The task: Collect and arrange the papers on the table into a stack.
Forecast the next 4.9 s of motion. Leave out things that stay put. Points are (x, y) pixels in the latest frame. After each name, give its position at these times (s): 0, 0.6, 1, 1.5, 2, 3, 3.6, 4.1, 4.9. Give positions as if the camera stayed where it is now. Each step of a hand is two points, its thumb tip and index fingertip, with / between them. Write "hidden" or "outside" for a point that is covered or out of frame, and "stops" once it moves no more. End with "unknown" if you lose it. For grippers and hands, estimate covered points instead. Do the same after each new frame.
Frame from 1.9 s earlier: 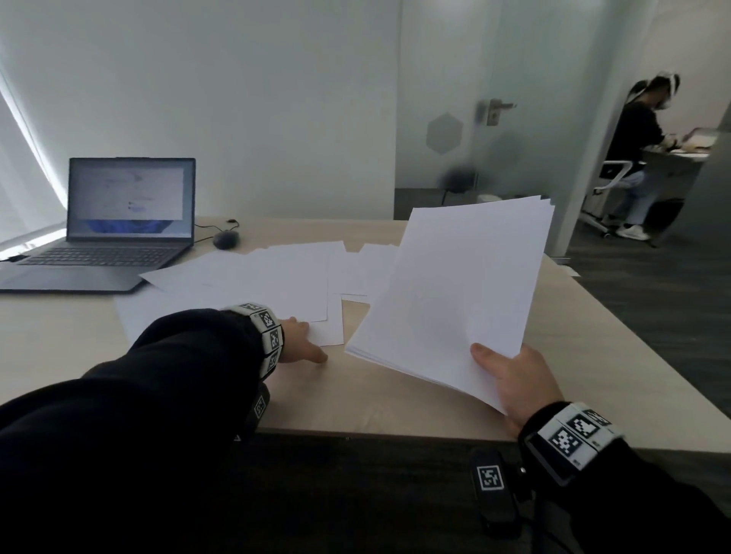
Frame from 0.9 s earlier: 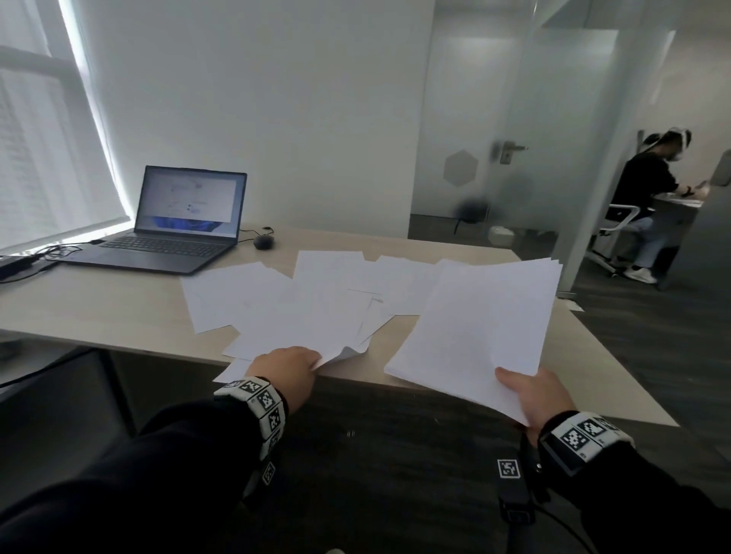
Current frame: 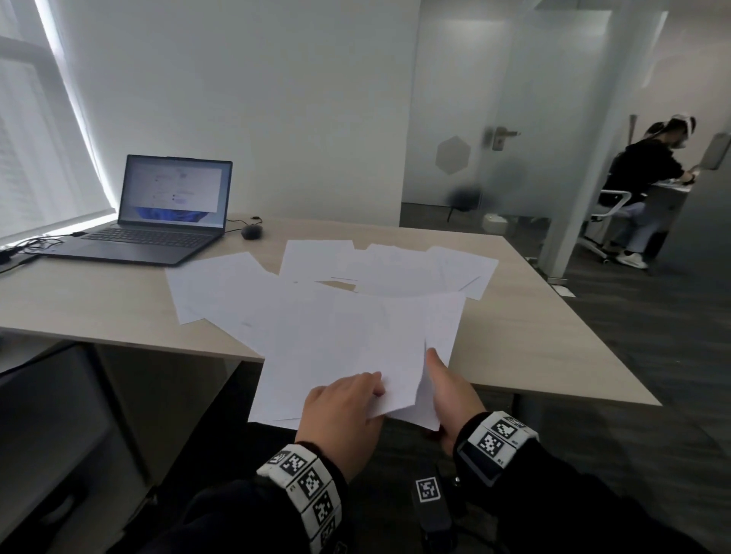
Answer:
stack of white papers: (434, 337) (388, 369) (389, 372) (411, 375) (412, 391) (404, 383) (390, 391) (372, 387) (384, 391)
bunch of white paper sheets: (340, 352) (366, 365) hidden hidden hidden hidden hidden hidden hidden
bunch of white paper sheets: (254, 308) (254, 308) (254, 308) (283, 327) (298, 328) (284, 332) (307, 356) hidden hidden
left hand: (377, 407)/(382, 386) (358, 375)/(352, 351) (363, 387)/(353, 352) (286, 380)/(316, 338) (249, 363)/(293, 335) (262, 324)/(226, 324) (316, 353)/(299, 375) (297, 349)/(293, 375) (314, 346)/(304, 369)
right hand: (423, 345)/(408, 374) (422, 394)/(414, 391) (417, 401)/(410, 404) (450, 389)/(455, 397) (460, 400)/(453, 405) (453, 390)/(443, 392) (441, 401)/(434, 395) (452, 385)/(440, 389) (454, 388)/(440, 397)

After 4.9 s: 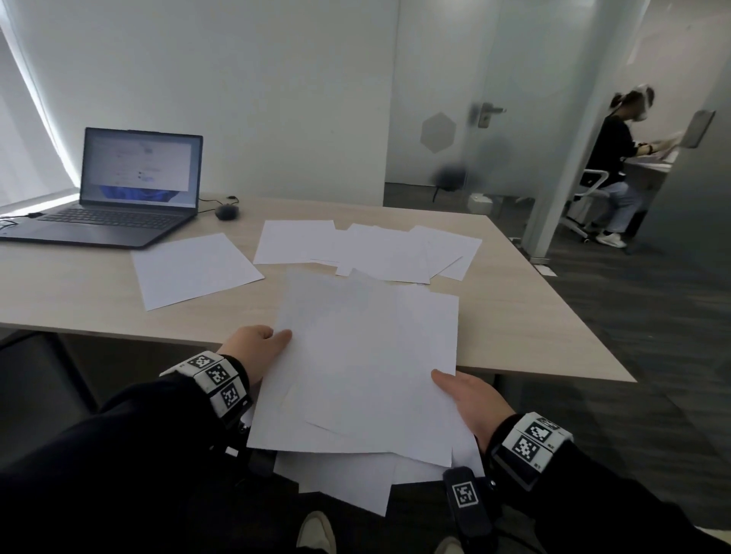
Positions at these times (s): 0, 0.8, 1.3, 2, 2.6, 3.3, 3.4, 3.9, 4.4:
stack of white papers: (363, 375) (384, 317) (397, 192) (384, 221) (389, 224) (392, 218) (391, 223) (379, 248) (346, 271)
left hand: (290, 331)/(280, 355) (330, 324)/(330, 312) (349, 244)/(346, 229) (336, 259)/(331, 247) (349, 293)/(324, 248) (354, 226)/(316, 156) (349, 241)/(319, 178) (317, 305)/(327, 299) (198, 312)/(174, 281)
right hand: (434, 371)/(420, 380) (423, 338)/(420, 319) (440, 242)/(436, 230) (416, 267)/(413, 264) (405, 283)/(405, 292) (432, 222)/(461, 178) (430, 243)/(439, 208) (414, 296)/(409, 284) (374, 302)/(367, 293)

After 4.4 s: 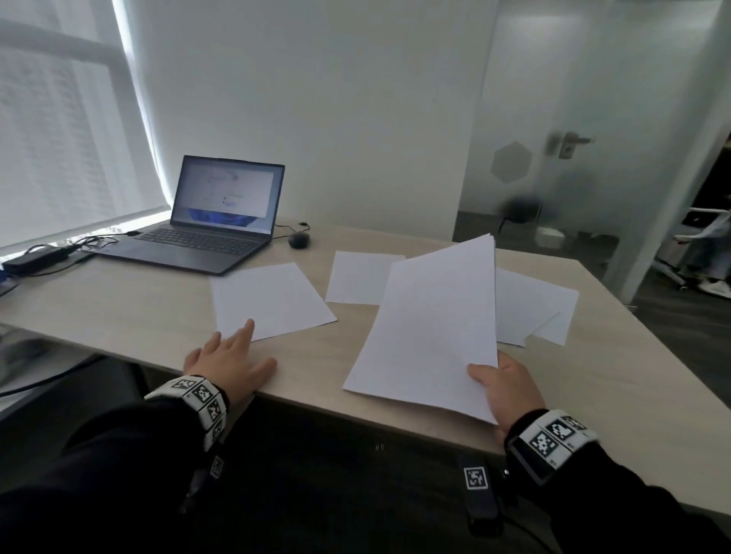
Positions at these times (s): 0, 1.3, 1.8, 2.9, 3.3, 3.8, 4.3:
stack of white papers: (436, 329) (426, 349) (429, 367) (600, 338) (595, 336) (631, 355) (680, 412)
white paper sheet: (268, 300) (411, 341) hidden hidden hidden hidden hidden
bunch of white paper sheets: (529, 308) (529, 308) (529, 308) (506, 286) (492, 287) (498, 349) (498, 409)
left hand: (272, 357)/(250, 319) (436, 445)/(422, 373) (420, 451)/(422, 410) (470, 315)/(462, 304) (460, 318)/(459, 312) (457, 384)/(457, 359) (481, 476)/(444, 415)
right hand: (468, 370)/(462, 359) (484, 372)/(467, 363) (471, 378)/(466, 385) (639, 386)/(629, 377) (638, 384)/(629, 373) (660, 412)/(660, 393) (720, 491)/(705, 457)

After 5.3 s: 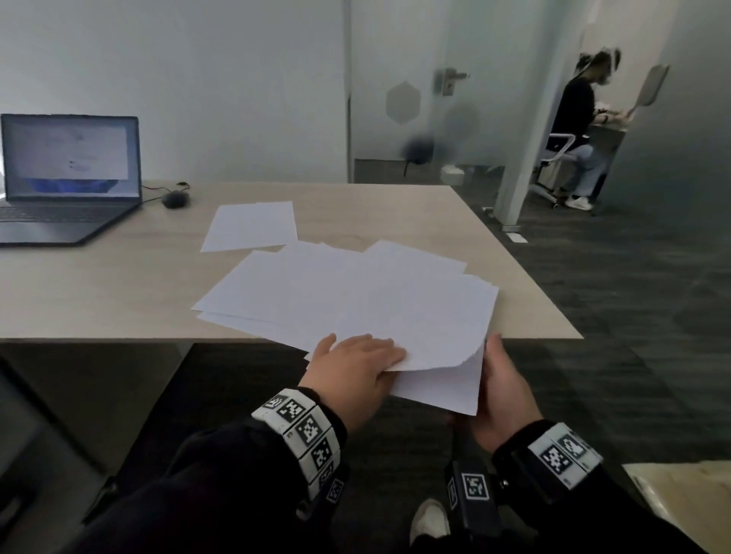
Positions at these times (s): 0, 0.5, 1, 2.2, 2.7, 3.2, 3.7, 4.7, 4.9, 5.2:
stack of white papers: (434, 348) (477, 321) (492, 320) (499, 319) (521, 320) (503, 317) (471, 314) (347, 321) (351, 296) (290, 246)
bunch of white paper sheets: (320, 299) (314, 286) (310, 289) (338, 283) (349, 303) (312, 276) (275, 297) (319, 312) hidden hidden
left hand: (392, 363)/(407, 345) (382, 374)/(358, 312) (320, 333)/(325, 326) (306, 295)/(326, 294) (319, 349)/(357, 314) (251, 275)/(281, 249) (225, 350)/(250, 313) (337, 381)/(341, 342) (259, 328)/(273, 302) (166, 317)/(176, 302)
right hand: (484, 326)/(443, 336) (513, 360)/(504, 340) (519, 359)/(514, 337) (522, 359)/(519, 343) (526, 357)/(527, 337) (521, 356)/(522, 338) (494, 352)/(490, 338) (389, 348)/(383, 335) (388, 335)/(380, 317) (327, 282)/(325, 271)

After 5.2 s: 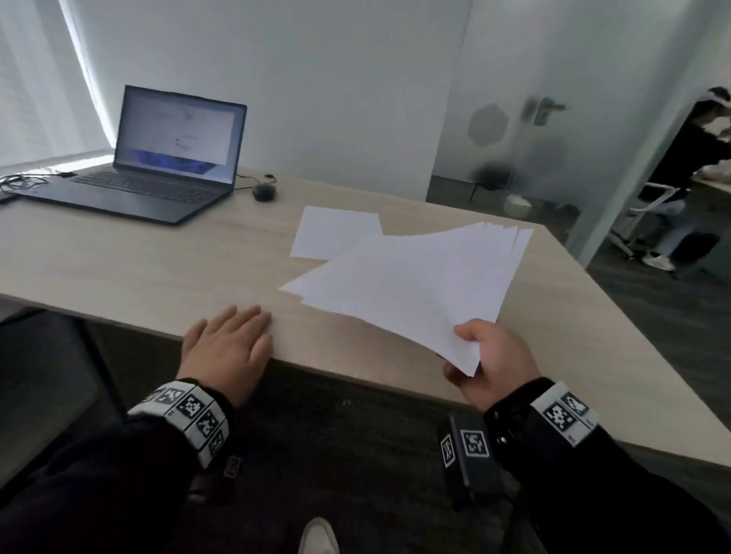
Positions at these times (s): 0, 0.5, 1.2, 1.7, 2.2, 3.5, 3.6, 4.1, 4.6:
stack of white papers: (417, 283) (352, 259) (497, 298) (560, 357) (570, 370) (502, 393) (499, 379) (513, 250) (497, 253)
white paper sheet: (335, 232) (335, 232) (335, 232) (335, 232) (353, 305) (471, 390) hidden hidden hidden
left hand: (267, 334)/(272, 314) (270, 339)/(272, 311) (361, 357)/(357, 309) (406, 337)/(384, 298) (417, 382)/(374, 340) (408, 399)/(403, 364) (406, 399)/(399, 354) (415, 297)/(411, 276) (433, 297)/(425, 276)
right hand: (454, 335)/(453, 321) (372, 291)/(359, 277) (525, 363)/(521, 349) (590, 417)/(583, 406) (599, 431)/(595, 416) (546, 456)/(536, 421) (550, 445)/(545, 411) (572, 334)/(576, 305) (542, 328)/(551, 308)

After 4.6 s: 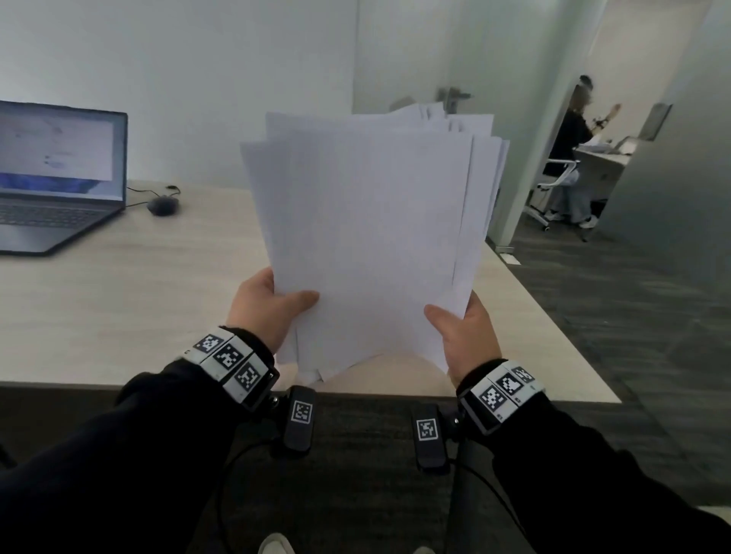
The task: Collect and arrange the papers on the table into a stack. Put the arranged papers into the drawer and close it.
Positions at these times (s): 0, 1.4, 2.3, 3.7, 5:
stack of white papers: (372, 242) (391, 236) (393, 246) (347, 274) hidden
left hand: (318, 293)/(308, 274) (353, 254)/(326, 226) (305, 99)/(327, 126) (296, 365)/(288, 361) unknown
right hand: (425, 307)/(429, 287) (433, 244)/(449, 234) (512, 123)/(474, 149) (377, 331)/(382, 332) unknown

